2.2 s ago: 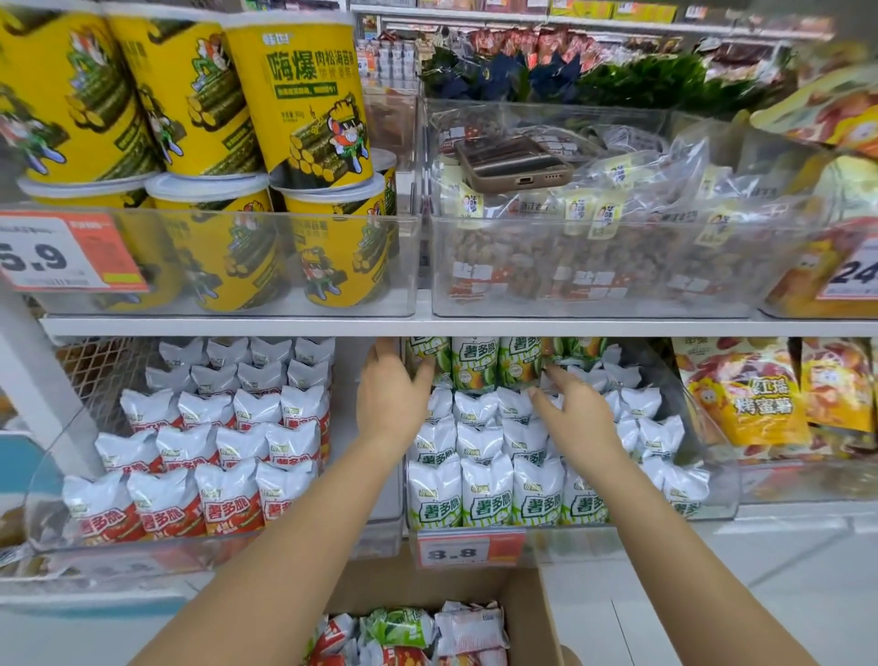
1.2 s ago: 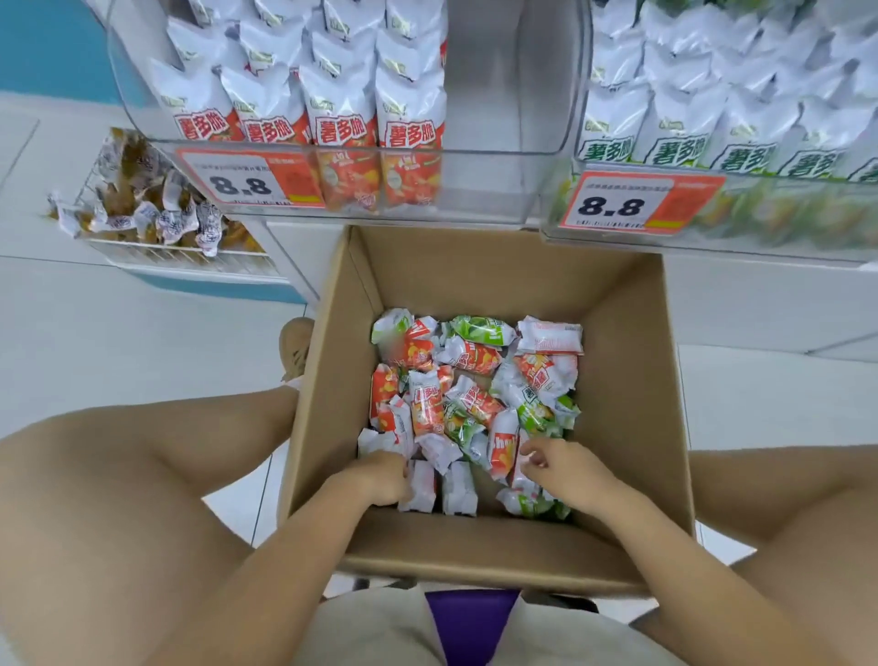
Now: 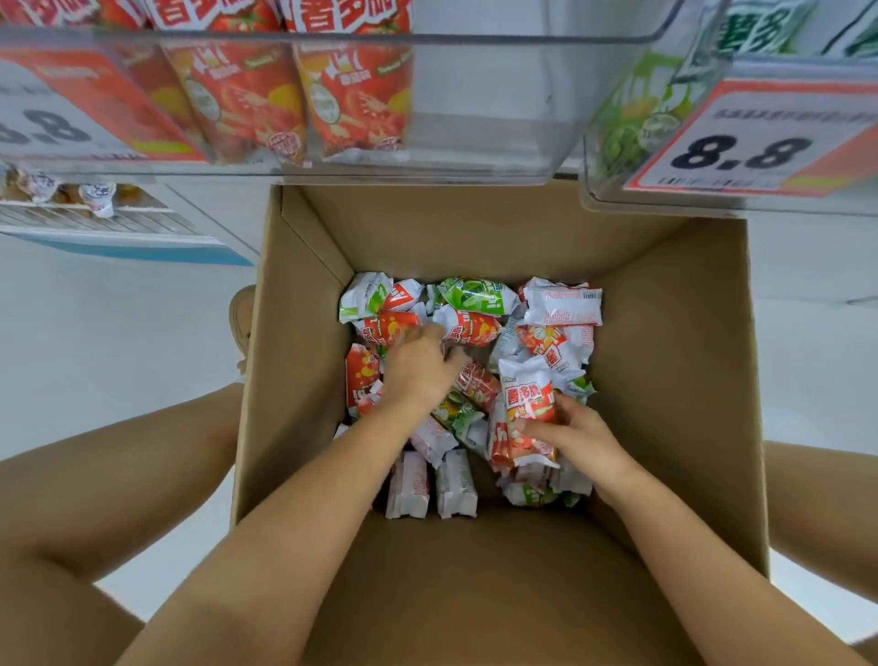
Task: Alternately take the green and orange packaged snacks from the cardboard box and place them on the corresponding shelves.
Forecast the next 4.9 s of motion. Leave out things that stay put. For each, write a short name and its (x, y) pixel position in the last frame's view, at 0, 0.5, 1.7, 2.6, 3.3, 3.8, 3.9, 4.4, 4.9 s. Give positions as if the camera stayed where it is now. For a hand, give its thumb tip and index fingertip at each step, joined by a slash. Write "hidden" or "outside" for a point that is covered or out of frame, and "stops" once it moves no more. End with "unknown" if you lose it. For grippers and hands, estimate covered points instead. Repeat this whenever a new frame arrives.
orange and white snack packet: (528, 408) (526, 390) hidden hidden outside outside outside outside outside
orange and white snack packet: (387, 327) (376, 329) hidden hidden outside hidden hidden hidden hidden
left hand: (461, 343)/(445, 334) (397, 349)/(425, 322) (595, 289)/(533, 150) unknown
right hand: (513, 425)/(521, 399) (515, 401)/(520, 382) (665, 386)/(629, 204) unknown

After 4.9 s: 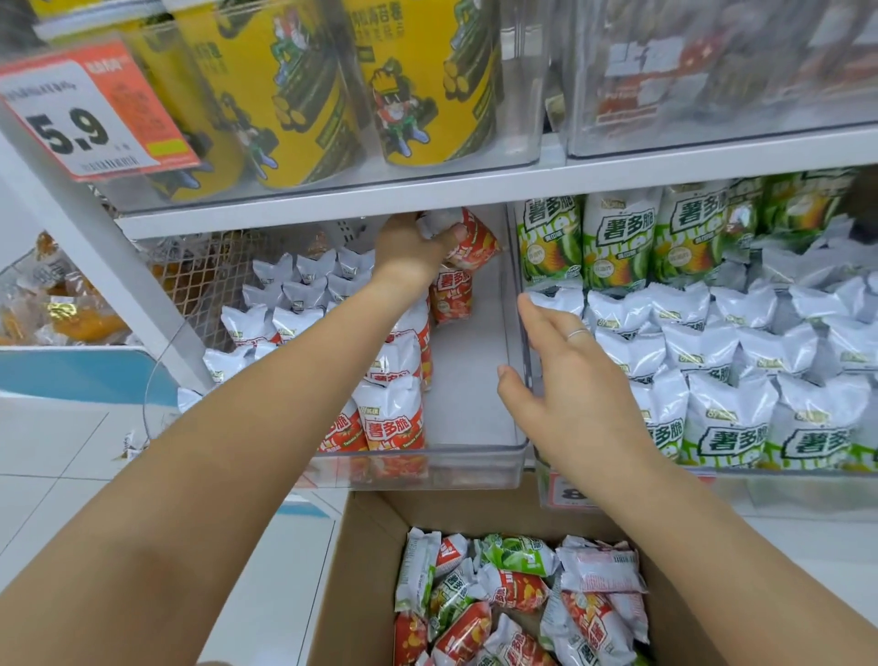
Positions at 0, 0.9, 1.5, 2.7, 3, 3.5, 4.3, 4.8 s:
orange and white snack packet: (462, 238) (488, 288) (483, 272) stops
orange and white snack packet: (451, 293) (449, 287) (449, 284) (442, 276) stops
orange and white snack packet: (595, 622) (595, 622) (595, 622) (595, 622) (595, 622) (595, 622) (582, 607) (561, 581)
left hand: (458, 223)/(428, 206) (480, 293)/(474, 264) (454, 291)/(433, 241) (437, 309)/(415, 270) (419, 384)/(404, 316) (416, 565)/(445, 537) (475, 653)/(485, 649) (484, 622)/(488, 615)
right hand: (500, 357)/(518, 274) (498, 360)/(517, 279) (497, 355)/(518, 274) (490, 366)/(516, 280) (508, 438)/(521, 358) (564, 643)/(546, 595) (577, 605)/(587, 543) (548, 579)/(562, 535)

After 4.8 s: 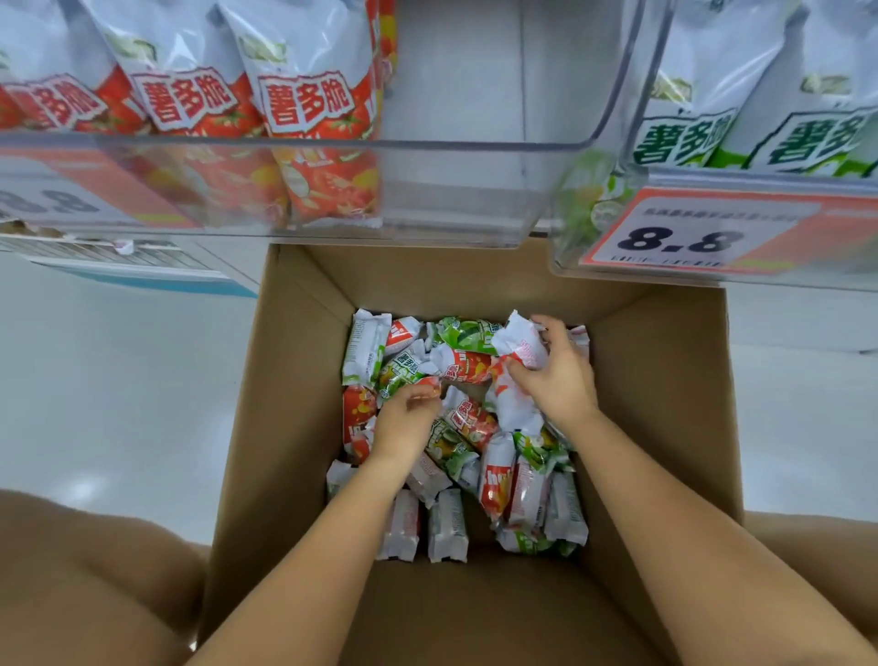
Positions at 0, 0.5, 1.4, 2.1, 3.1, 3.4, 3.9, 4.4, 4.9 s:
orange and white snack packet: (516, 360) (451, 402) (393, 418) (397, 411) (406, 568) hidden hidden outside outside
orange and white snack packet: hidden hidden (449, 404) (449, 402) outside hidden hidden hidden hidden
left hand: (439, 395)/(443, 389) (450, 404)/(458, 409) (398, 409)/(400, 416) (404, 405)/(404, 408) (458, 557)/(464, 418) unknown
right hand: (508, 359)/(529, 318) (459, 378)/(447, 381) (445, 405)/(470, 375) (433, 423)/(450, 368) (564, 460)/(584, 355) (524, 453)/(599, 250) unknown

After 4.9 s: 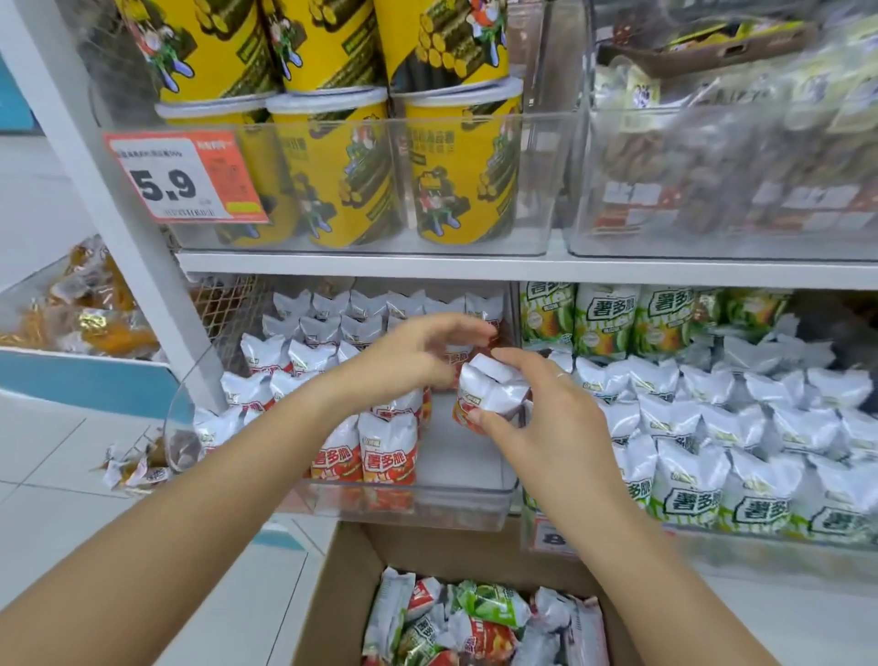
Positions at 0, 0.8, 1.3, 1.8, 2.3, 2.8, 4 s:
orange and white snack packet: (452, 347) (458, 371) (458, 371) (451, 361) (447, 355) stops
orange and white snack packet: (490, 391) (470, 306) (485, 329) (487, 347) stops
left hand: (455, 378)/(495, 331) (480, 316)/(435, 290) (462, 331)/(465, 302) (473, 352)/(478, 305) (446, 342)/(433, 313) (417, 406)/(424, 395) outside
right hand: (468, 405)/(486, 344) (502, 400)/(509, 342) (503, 398)/(508, 338) (500, 398)/(505, 340) (498, 407)/(503, 349) (522, 443)/(526, 380) outside

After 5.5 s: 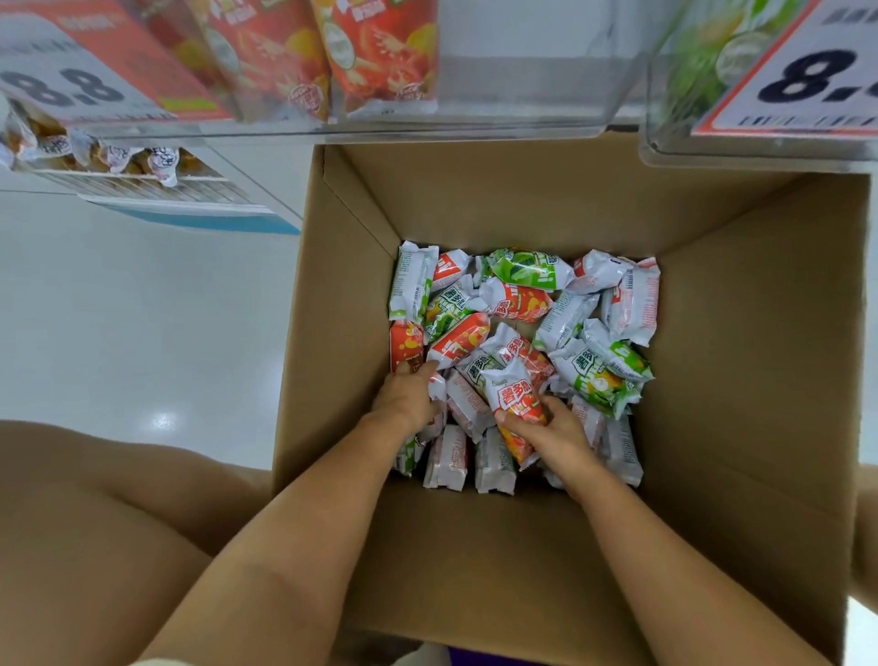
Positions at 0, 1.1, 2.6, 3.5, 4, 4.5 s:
orange and white snack packet: (516, 409) (585, 402) hidden outside outside outside
orange and white snack packet: (434, 394) (488, 400) hidden hidden hidden hidden
left hand: (439, 401)/(432, 357) (451, 382)/(495, 374) outside unknown
right hand: (496, 410)/(519, 392) (536, 412)/(555, 374) unknown

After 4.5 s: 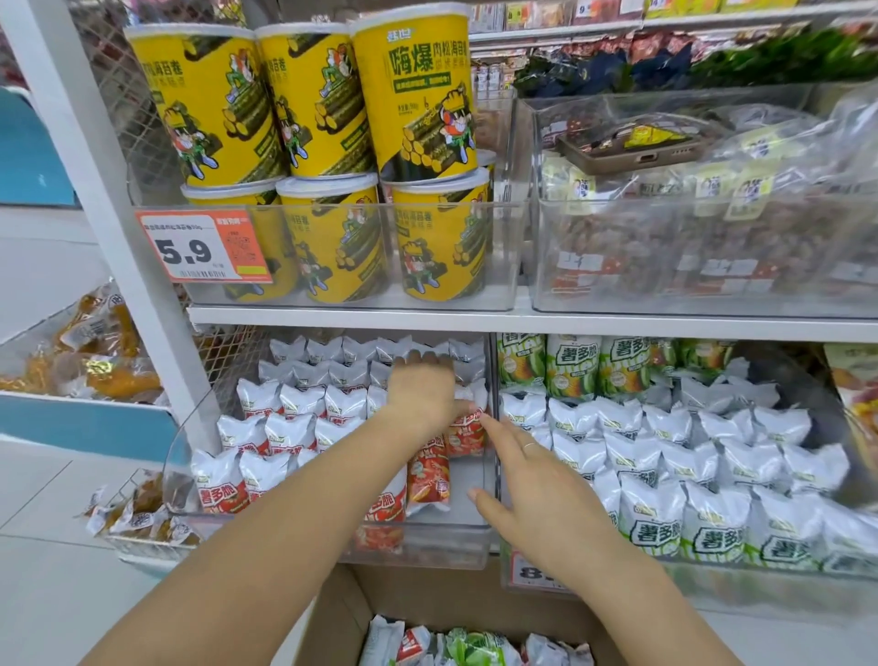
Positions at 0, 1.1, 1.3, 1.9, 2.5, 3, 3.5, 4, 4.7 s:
orange and white snack packet: (428, 475) (430, 474) (430, 432) (424, 422) (424, 422) (424, 422) hidden hidden hidden
left hand: (476, 396)/(441, 365) (436, 489)/(421, 422) (426, 430)/(428, 376) (439, 388)/(419, 358) (384, 534)/(368, 460) outside outside outside outside
right hand: (467, 478)/(480, 397) (468, 479)/(476, 400) (467, 475)/(478, 398) (465, 478)/(476, 398) (469, 607)/(471, 567) outside outside outside outside/(430, 648)

